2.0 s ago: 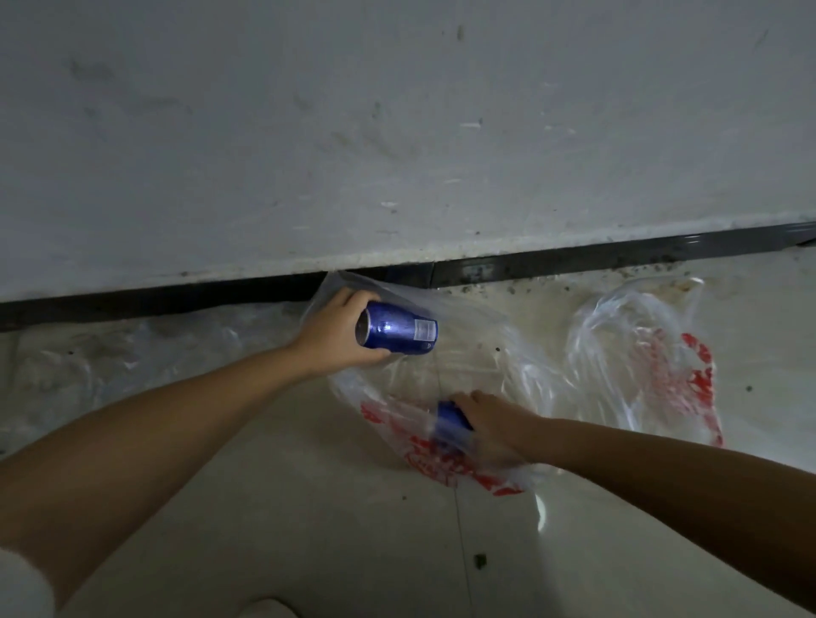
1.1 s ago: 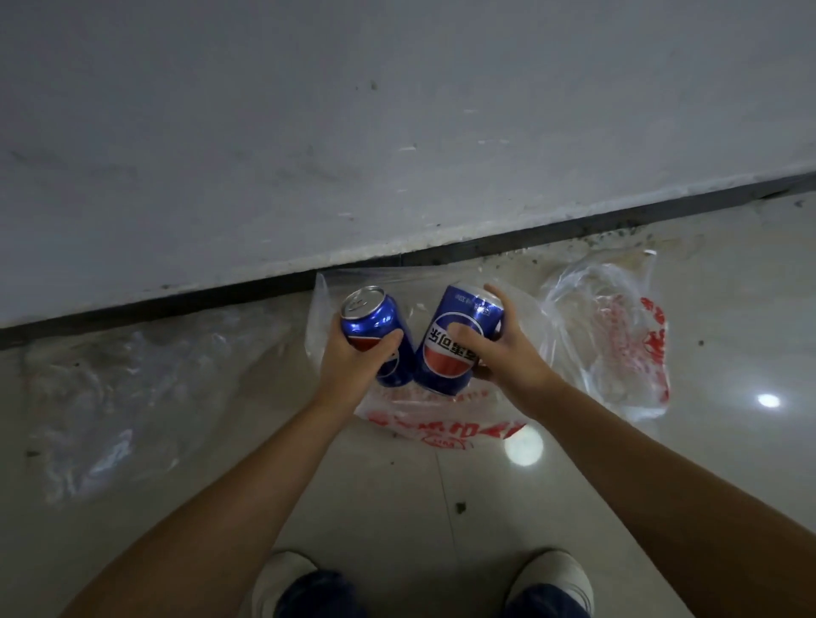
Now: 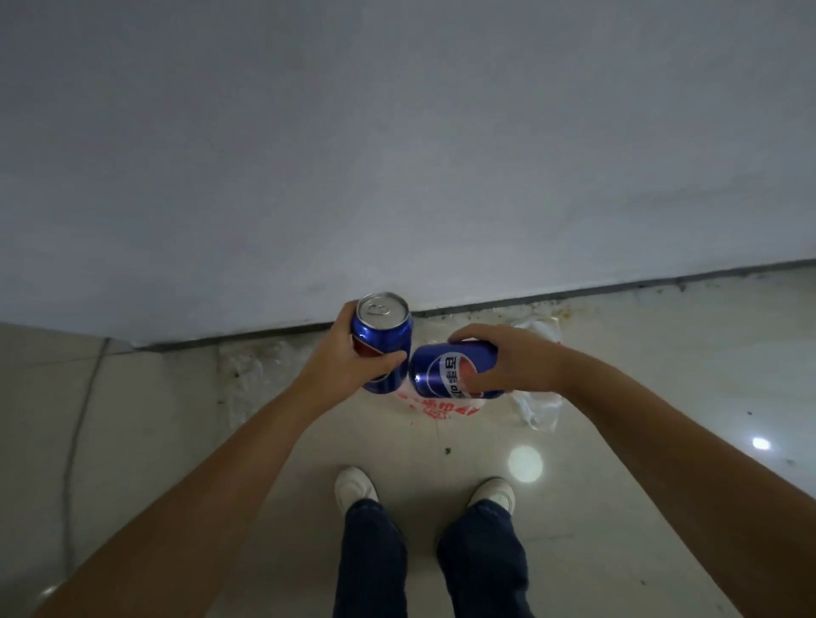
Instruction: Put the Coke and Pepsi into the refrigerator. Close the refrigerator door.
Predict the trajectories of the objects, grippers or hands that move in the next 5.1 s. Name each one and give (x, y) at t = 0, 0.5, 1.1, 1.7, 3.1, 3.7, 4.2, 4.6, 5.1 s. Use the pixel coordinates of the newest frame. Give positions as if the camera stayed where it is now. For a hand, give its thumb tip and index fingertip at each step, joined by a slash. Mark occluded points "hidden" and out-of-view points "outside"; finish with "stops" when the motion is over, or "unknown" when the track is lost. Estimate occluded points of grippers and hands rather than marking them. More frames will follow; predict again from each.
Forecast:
blue Pepsi can: (455, 370) outside hidden hidden hidden hidden hidden hidden hidden

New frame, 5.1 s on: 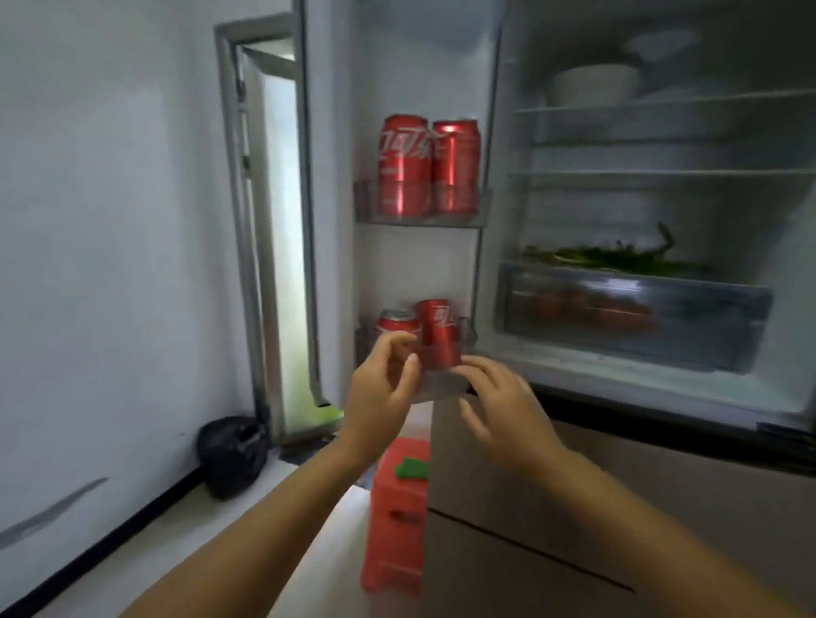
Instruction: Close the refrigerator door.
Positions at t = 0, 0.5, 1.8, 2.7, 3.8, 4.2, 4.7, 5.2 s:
left refrigerator door: (395, 198) (374, 183) (553, 203) (539, 194) (574, 191) stops
right refrigerator door: outside outside outside outside outside outside (815, 201) (810, 214)
left hand: (415, 356)/(419, 343) (316, 278)/(305, 263) (622, 340)/(609, 275) (623, 324)/(616, 270) outside outside (698, 286)/(714, 240) (671, 278)/(683, 238)
right hand: (460, 402)/(452, 372) (372, 390)/(376, 364) (582, 386)/(619, 344) (635, 369)/(651, 337) outside outside (654, 343)/(692, 311) (650, 338)/(669, 306)

